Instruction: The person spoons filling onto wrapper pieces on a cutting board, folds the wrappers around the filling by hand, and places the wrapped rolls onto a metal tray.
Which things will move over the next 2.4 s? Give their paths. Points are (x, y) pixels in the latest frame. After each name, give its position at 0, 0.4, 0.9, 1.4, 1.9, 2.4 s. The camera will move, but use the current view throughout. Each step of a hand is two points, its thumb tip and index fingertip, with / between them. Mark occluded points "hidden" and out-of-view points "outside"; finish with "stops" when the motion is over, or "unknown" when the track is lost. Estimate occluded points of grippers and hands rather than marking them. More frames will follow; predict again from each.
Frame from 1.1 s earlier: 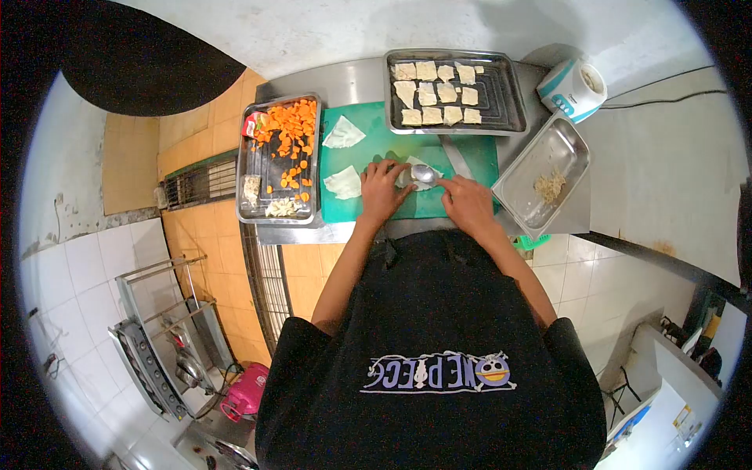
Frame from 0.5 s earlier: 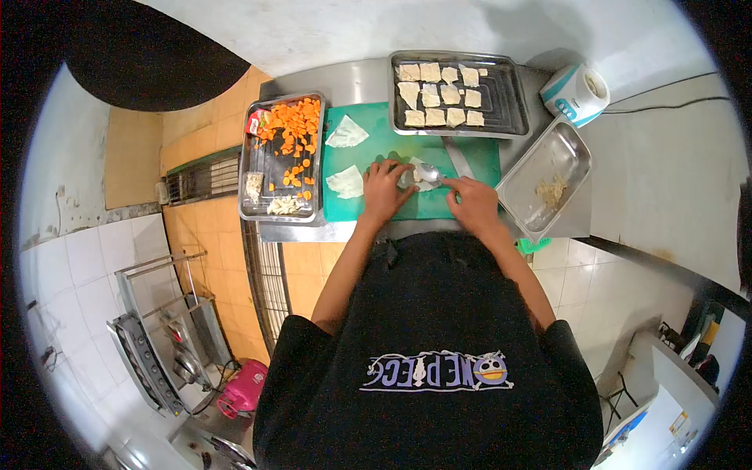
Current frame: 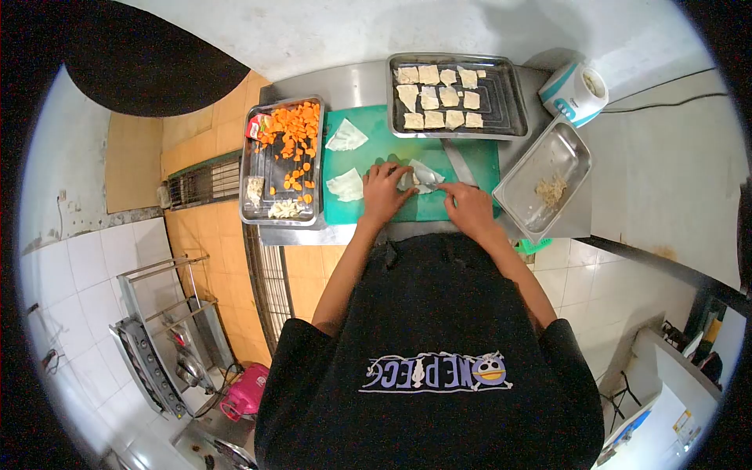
metal spoon: (432, 182) (434, 179) (451, 167) (463, 161) (529, 197) hidden
left hand: (414, 191)/(409, 168) (414, 191)/(409, 169) (430, 209)/(425, 171) (421, 196)/(416, 167) (400, 198)/(402, 184) (421, 195)/(419, 186)
right hand: (448, 197)/(441, 187) (451, 200)/(443, 187) (467, 189)/(460, 174) (479, 184)/(473, 169) (541, 214)/(542, 207) (486, 195)/(482, 187)

